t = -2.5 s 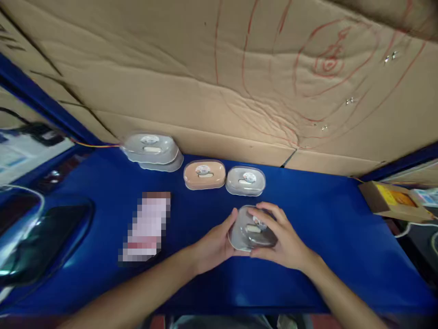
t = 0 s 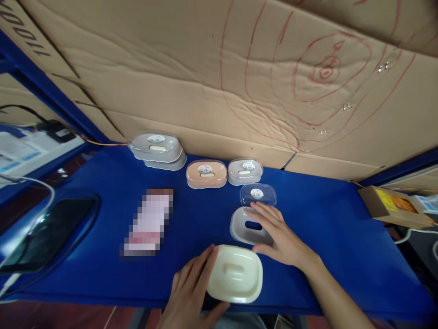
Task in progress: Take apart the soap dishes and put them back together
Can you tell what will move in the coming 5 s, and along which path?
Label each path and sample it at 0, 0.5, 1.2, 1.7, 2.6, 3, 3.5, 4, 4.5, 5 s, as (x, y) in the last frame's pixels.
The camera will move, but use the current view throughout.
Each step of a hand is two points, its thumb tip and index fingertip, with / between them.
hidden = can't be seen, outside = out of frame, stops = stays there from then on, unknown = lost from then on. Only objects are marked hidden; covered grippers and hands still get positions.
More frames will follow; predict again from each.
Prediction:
clear soap dish lid: (258, 195) (258, 195) (258, 195) (258, 202) (230, 235) (229, 243) (225, 245) (228, 252) (226, 257) (226, 258)
gray slotted soap tray: (250, 226) (253, 223) (241, 236) (227, 234) (226, 236) (225, 238) (222, 245) (223, 246) stops
cream soap dish base: (234, 273) (244, 267) (242, 239) (228, 233) hidden hidden hidden hidden hidden hidden
left hand: (217, 290)/(217, 251) (239, 290)/(225, 241) (227, 236)/(225, 220) (206, 239)/(208, 227) (213, 249)/(209, 228) (216, 255)/(208, 230) (210, 260)/(210, 228) (218, 275)/(210, 233) (220, 275)/(205, 239) (219, 273)/(205, 242)
right hand: (252, 245)/(246, 214) (254, 242)/(247, 219) (241, 274)/(236, 231) (263, 217)/(260, 198) (238, 257)/(237, 228) (237, 257)/(236, 239) (234, 272)/(237, 223) (237, 272)/(238, 229) (242, 262)/(236, 236) (243, 275)/(238, 231)

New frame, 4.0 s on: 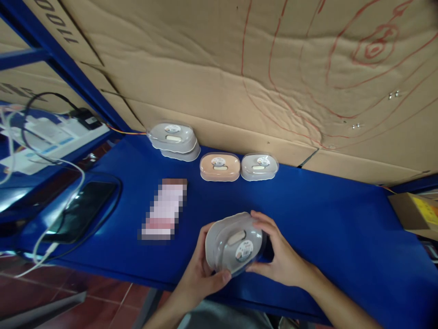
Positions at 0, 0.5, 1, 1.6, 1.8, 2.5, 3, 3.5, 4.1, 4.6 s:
clear soap dish lid: (240, 249) (238, 253) (237, 254) (241, 257) (243, 256) (248, 256) (270, 257) (283, 244) (281, 246) (275, 244)
gray slotted soap tray: (235, 241) (235, 243) (234, 245) (239, 246) (241, 245) (245, 245) (264, 241) (276, 236) (271, 239) (267, 236)
left hand: (230, 272)/(222, 226) (232, 272)/(217, 232) (231, 269)/(217, 236) (235, 278)/(221, 237) (240, 282)/(223, 236) (243, 274)/(226, 233) (258, 271)/(254, 237) (289, 269)/(270, 219) (270, 222)/(282, 221) (261, 221)/(274, 215)
right hand: (248, 268)/(251, 226) (253, 259)/(248, 233) (254, 273)/(251, 228) (264, 248)/(256, 213) (267, 242)/(257, 212) (272, 233)/(261, 223) (289, 216)/(273, 214) (299, 215)/(285, 205) (292, 218)/(283, 214) (284, 223)/(279, 215)

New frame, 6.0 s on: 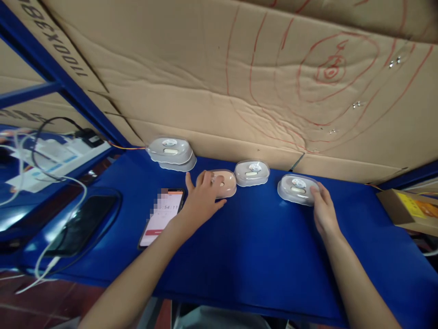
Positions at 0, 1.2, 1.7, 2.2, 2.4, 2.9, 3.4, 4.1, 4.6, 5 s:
clear soap dish lid: (219, 180) (218, 183) (212, 173) stops
peach slotted soap tray: (222, 186) (233, 211) (238, 209) (240, 210) (237, 219) (238, 215) (229, 197) (221, 195) (212, 191) (212, 191)
cream soap dish base: hidden (233, 210) (238, 209) (237, 211) (238, 216) (241, 234) (234, 231) (205, 227) stops
clear soap dish lid: (252, 170) (252, 170) (252, 170) (252, 170) (252, 170) (252, 170) (252, 170) (250, 171) (249, 177) (246, 180)
gray slotted soap tray: (251, 175) (251, 175) (251, 175) (251, 175) (251, 175) (251, 175) (251, 175) (248, 176) (248, 182) (241, 185)
left hand: (221, 198)/(221, 182) (221, 194)/(219, 178) (245, 223)/(243, 195) (245, 222)/(245, 199) (249, 218)/(246, 200) (247, 212)/(245, 203) (230, 212)/(235, 198) (230, 229)/(235, 198) (222, 225)/(225, 193) (239, 199)/(223, 165)
right hand: (312, 186)/(315, 182) outside unknown

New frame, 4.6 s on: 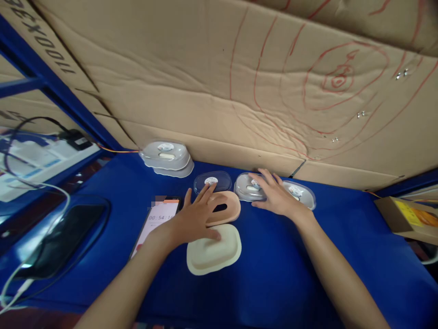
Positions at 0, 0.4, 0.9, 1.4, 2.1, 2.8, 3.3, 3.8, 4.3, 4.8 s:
clear soap dish lid: (300, 193) (300, 193) (300, 193) (300, 193) (300, 193) (290, 192) (291, 197) (293, 200) (289, 191) (291, 189)
gray slotted soap tray: (301, 197) (301, 197) (301, 197) (301, 197) (301, 197) (288, 196) (287, 202) (291, 204) (287, 196) (289, 194)
gray slotted soap tray: (249, 189) (245, 195) (258, 238) (248, 207) (258, 204) stops
cream soap dish base: hidden hidden (258, 237) (250, 211) (282, 266) (263, 241) stops
left hand: (222, 236)/(225, 200) (242, 210)/(225, 172) (252, 258)/(254, 207) (251, 220)/(243, 189) (265, 285)/(270, 259) (259, 262)/(253, 255) (265, 254)/(256, 208) (261, 245)/(259, 214) (262, 252)/(267, 234) (264, 249)/(268, 241)
right hand: (256, 203)/(249, 176) (250, 208)/(247, 175) (252, 197)/(250, 177) (250, 231)/(238, 187) (264, 221)/(246, 191) (290, 208)/(283, 177) (287, 220)/(280, 183) (281, 200)/(292, 180) (280, 204)/(283, 172) (282, 200)/(287, 172)

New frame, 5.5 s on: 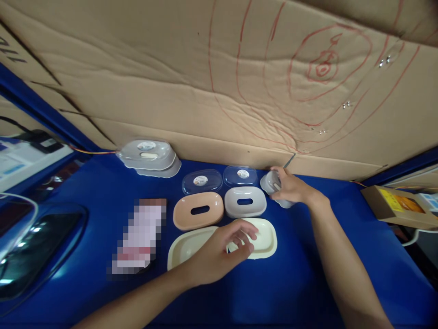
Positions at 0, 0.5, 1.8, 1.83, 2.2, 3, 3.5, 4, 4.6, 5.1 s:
clear soap dish lid: (279, 185) (255, 213) (275, 180) stops
gray slotted soap tray: (276, 189) (251, 226) (252, 220) (252, 219) (254, 222) (285, 204) stops
cream soap dish base: hidden (252, 224) (253, 221) (253, 220) (254, 222) (263, 247) (302, 249) (301, 241) stops
peach slotted soap tray: (198, 210) (198, 210) (198, 210) (198, 210) (198, 210) (198, 210) (198, 210) (198, 210) (182, 221) (167, 255)
cream soap dish base: (190, 249) (190, 249) (190, 249) (190, 249) (190, 249) (190, 249) (190, 249) (199, 258) (190, 289) (181, 278)
left hand: (256, 245)/(258, 233) (234, 214)/(255, 211) (228, 208)/(248, 204) (229, 208)/(248, 203) (229, 207)/(251, 205) (244, 226)/(256, 217) (228, 283)/(243, 252) (205, 275)/(219, 250) (196, 300)/(200, 272) (201, 282)/(171, 236)
right hand: (273, 197)/(271, 170) (251, 249)/(238, 184) (252, 250)/(239, 194) (254, 249)/(239, 194) (257, 254)/(240, 198) (285, 218)/(282, 189) (296, 268)/(291, 238) (288, 264)/(281, 238) (209, 238)/(197, 214) (217, 259)/(204, 216)

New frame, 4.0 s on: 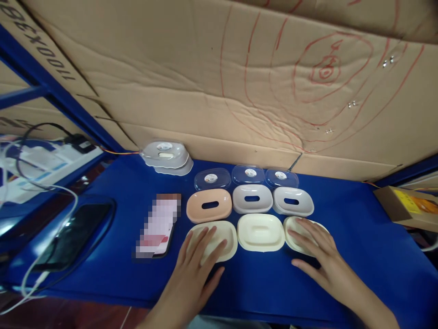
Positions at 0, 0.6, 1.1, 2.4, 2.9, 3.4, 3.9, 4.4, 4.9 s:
clear soap dish lid: (212, 179) (212, 179) (212, 179) (212, 179) (212, 179) (212, 179) (209, 187) (208, 253) (209, 265)
peach slotted soap tray: (209, 206) (206, 206) (215, 225) (204, 244) (207, 244) (209, 246) (210, 250) (208, 254) (204, 262)
cream soap dish base: (211, 242) (204, 268) (199, 256) (197, 243) (196, 242) (194, 246) (193, 250) hidden hidden
left hand: (215, 263)/(228, 241) (207, 285)/(211, 259) (212, 267)/(185, 225) (174, 237)/(194, 222) (173, 240)/(195, 223) (177, 244)/(195, 225) (179, 244)/(200, 228) (174, 250)/(202, 230) (171, 279)/(204, 233)
right hand: (294, 259)/(287, 233) (219, 230)/(208, 207) (226, 246)/(215, 208) (223, 260)/(190, 225) (226, 257)/(193, 222) (204, 219)/(194, 191) (213, 196)/(205, 175) (221, 282)/(205, 232) (220, 296)/(206, 244)

